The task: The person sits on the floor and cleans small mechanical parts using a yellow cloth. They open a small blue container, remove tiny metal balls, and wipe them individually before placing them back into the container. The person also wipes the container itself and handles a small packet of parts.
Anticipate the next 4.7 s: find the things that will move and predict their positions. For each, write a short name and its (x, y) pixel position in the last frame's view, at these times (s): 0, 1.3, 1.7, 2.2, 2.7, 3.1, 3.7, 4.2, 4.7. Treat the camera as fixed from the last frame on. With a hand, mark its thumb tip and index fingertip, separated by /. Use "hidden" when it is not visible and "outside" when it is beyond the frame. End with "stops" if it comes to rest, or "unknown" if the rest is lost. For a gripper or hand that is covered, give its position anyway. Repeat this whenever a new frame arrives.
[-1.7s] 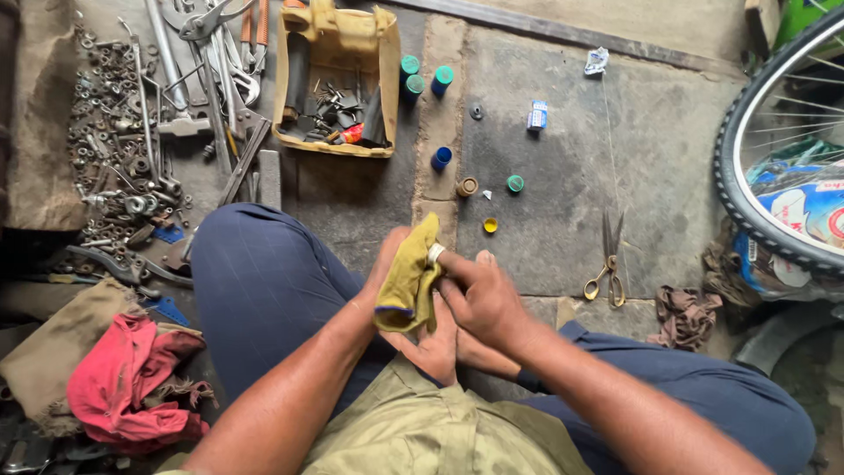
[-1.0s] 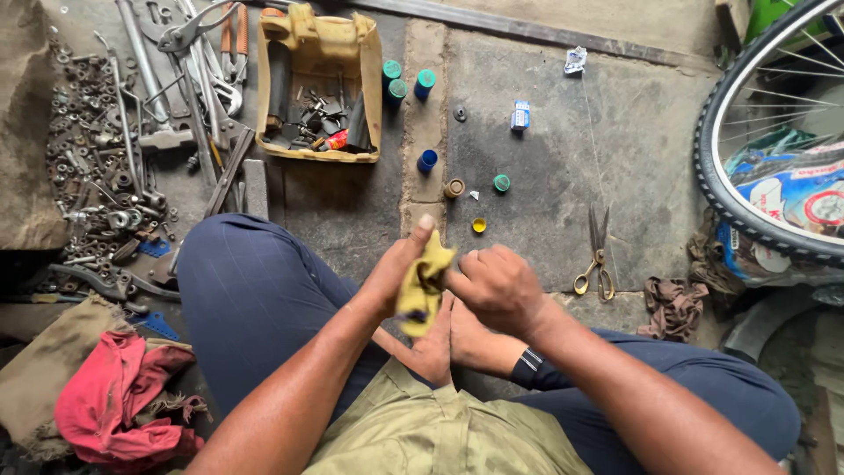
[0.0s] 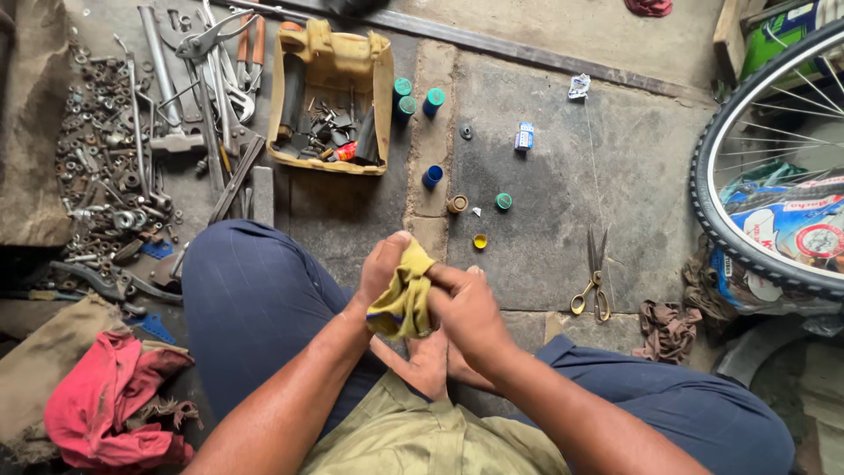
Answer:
yellow cloth: (404, 294) (416, 289) (428, 280) (416, 286) (426, 286) (392, 273) (401, 261) (401, 256) (402, 247)
small cream container: hidden hidden (424, 265) (417, 260) (410, 255) (404, 251) (532, 215) (526, 220) (519, 228)
left hand: (405, 231)/(418, 253) (419, 237)/(423, 274) (418, 242)/(417, 239) (409, 235)/(422, 259) (403, 237)/(412, 250) (398, 226)/(415, 252) (381, 220)/(410, 233) (374, 212)/(410, 225) (362, 209)/(402, 213)
right hand: (431, 292)/(419, 282) (438, 274)/(431, 274) (448, 271)/(441, 271) (444, 296)/(433, 270) (430, 294)/(423, 280) (429, 288)/(439, 241) (531, 215)/(537, 208) (505, 199)/(520, 185) (433, 260)/(442, 257)

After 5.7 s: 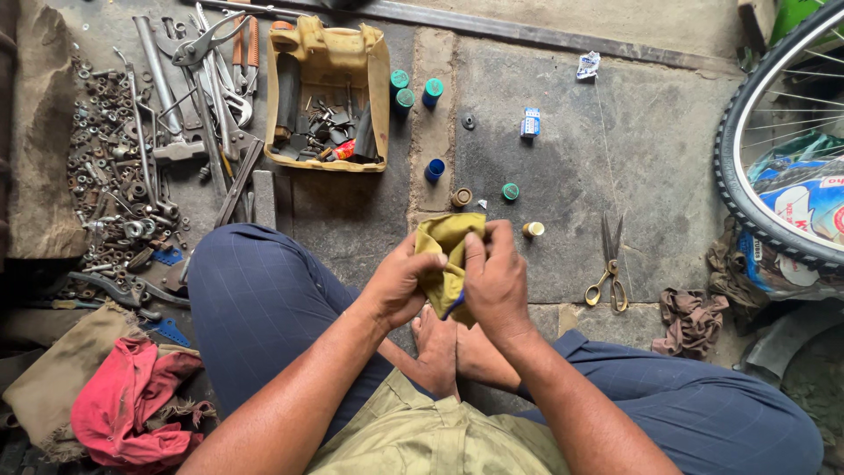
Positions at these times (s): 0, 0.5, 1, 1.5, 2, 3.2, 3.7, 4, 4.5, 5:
yellow cloth: (448, 257) (451, 261) (448, 260) (457, 252) (440, 302) (437, 286) (441, 291) (450, 315) (444, 306) (427, 333)
left hand: (441, 257)/(452, 228) (435, 279)/(450, 239) (426, 273)/(447, 235) (431, 249)/(445, 236) (450, 287)/(442, 288) (446, 282)/(432, 272) (449, 290)/(431, 257) (460, 313)/(464, 264) (453, 282)/(444, 280) (453, 268)/(449, 284)
right hand: (472, 234)/(479, 235) (476, 228)/(482, 225) (471, 230)/(476, 226) (429, 277)/(429, 267) (464, 258)/(442, 245) (452, 278)/(445, 268) (461, 276)/(456, 268) (445, 286)/(442, 283) (456, 276)/(454, 272) (454, 271)/(455, 270)

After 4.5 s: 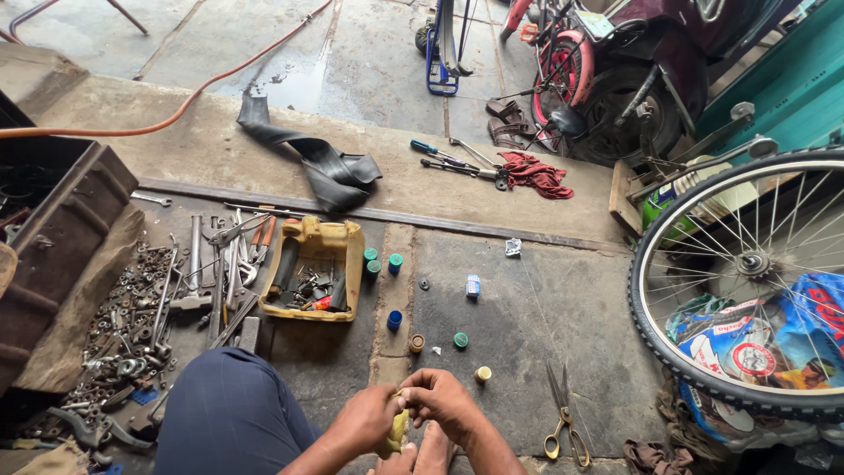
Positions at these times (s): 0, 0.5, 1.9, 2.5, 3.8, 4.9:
yellow cloth: (396, 425) (378, 451) (362, 394) (341, 362) (391, 425) (404, 381)
left hand: (404, 399)/(398, 402) (403, 384)/(401, 404) (440, 399)/(433, 400) (426, 368)/(418, 368) (406, 373)/(410, 382) (402, 386)/(404, 396)
right hand: (406, 391)/(404, 390) (401, 383)/(404, 385) (473, 336)/(414, 331) (463, 337)/(405, 336) (413, 369)/(407, 357) (424, 365)/(416, 355)

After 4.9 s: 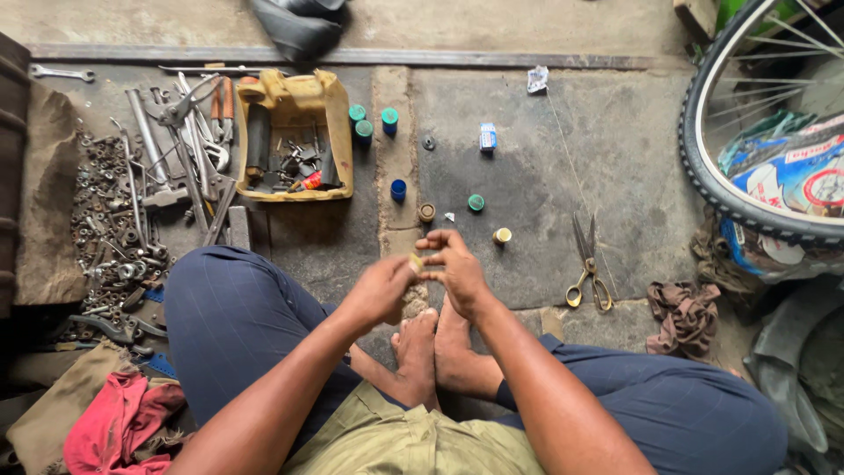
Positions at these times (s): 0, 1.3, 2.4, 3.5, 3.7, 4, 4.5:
yellow cloth: (414, 267) (404, 264) (413, 255) (401, 257) (390, 301) (403, 270) (400, 279)
left hand: (412, 273)/(416, 281) (403, 259)/(407, 270) (402, 259)/(399, 264) (397, 260)/(395, 270) (397, 260)/(394, 270) (396, 266)/(394, 275) (405, 273)/(402, 286)
right hand: (434, 248)/(424, 238) (412, 252)/(409, 261) (409, 251)/(406, 256) (406, 255)/(403, 260) (404, 252)/(407, 268) (409, 250)/(411, 274) (406, 267)/(398, 266)

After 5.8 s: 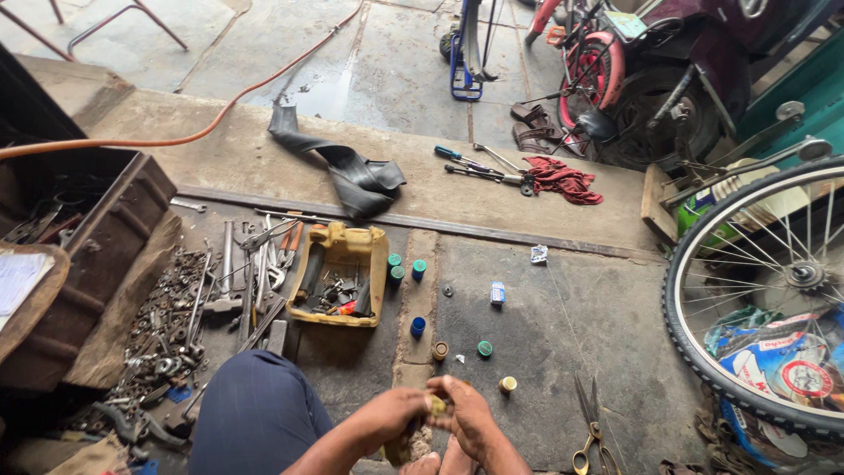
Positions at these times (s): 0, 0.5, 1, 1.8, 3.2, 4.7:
yellow cloth: (425, 412) (420, 399) (421, 395) (418, 393) (421, 391) (421, 401)
left hand: (426, 405)/(431, 416) (413, 395)/(408, 402) (416, 393)/(412, 405) (412, 393)/(410, 404) (415, 390)/(411, 402) (416, 402)/(414, 409)
right hand: (446, 380)/(429, 385) (422, 398)/(421, 403) (423, 388)/(426, 392) (420, 391)/(416, 392) (423, 389)/(419, 394) (420, 400)/(414, 398)

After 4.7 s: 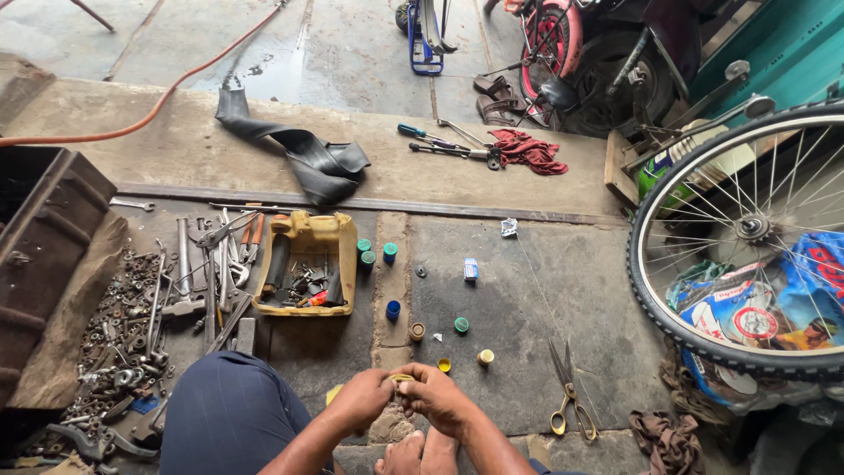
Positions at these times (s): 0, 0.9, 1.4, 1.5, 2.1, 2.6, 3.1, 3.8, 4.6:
yellow cloth: (400, 380) (362, 428) (400, 383) (405, 384) (389, 398) (410, 373) (409, 377) stops
left hand: (395, 382)/(394, 389) (397, 383)/(399, 390) (400, 387)/(400, 403) (402, 389)/(403, 404) (400, 369)/(400, 386) (401, 367)/(399, 377) (404, 373)/(403, 389) (399, 377)/(394, 378) (400, 372)/(395, 386)
right hand: (398, 380)/(393, 379) (396, 371)/(389, 379) (404, 384)/(402, 379) (404, 385)/(403, 380) (403, 374)/(402, 367) (403, 377)/(402, 366) (405, 374)/(407, 370) (409, 380)/(402, 369) (412, 363)/(403, 359)

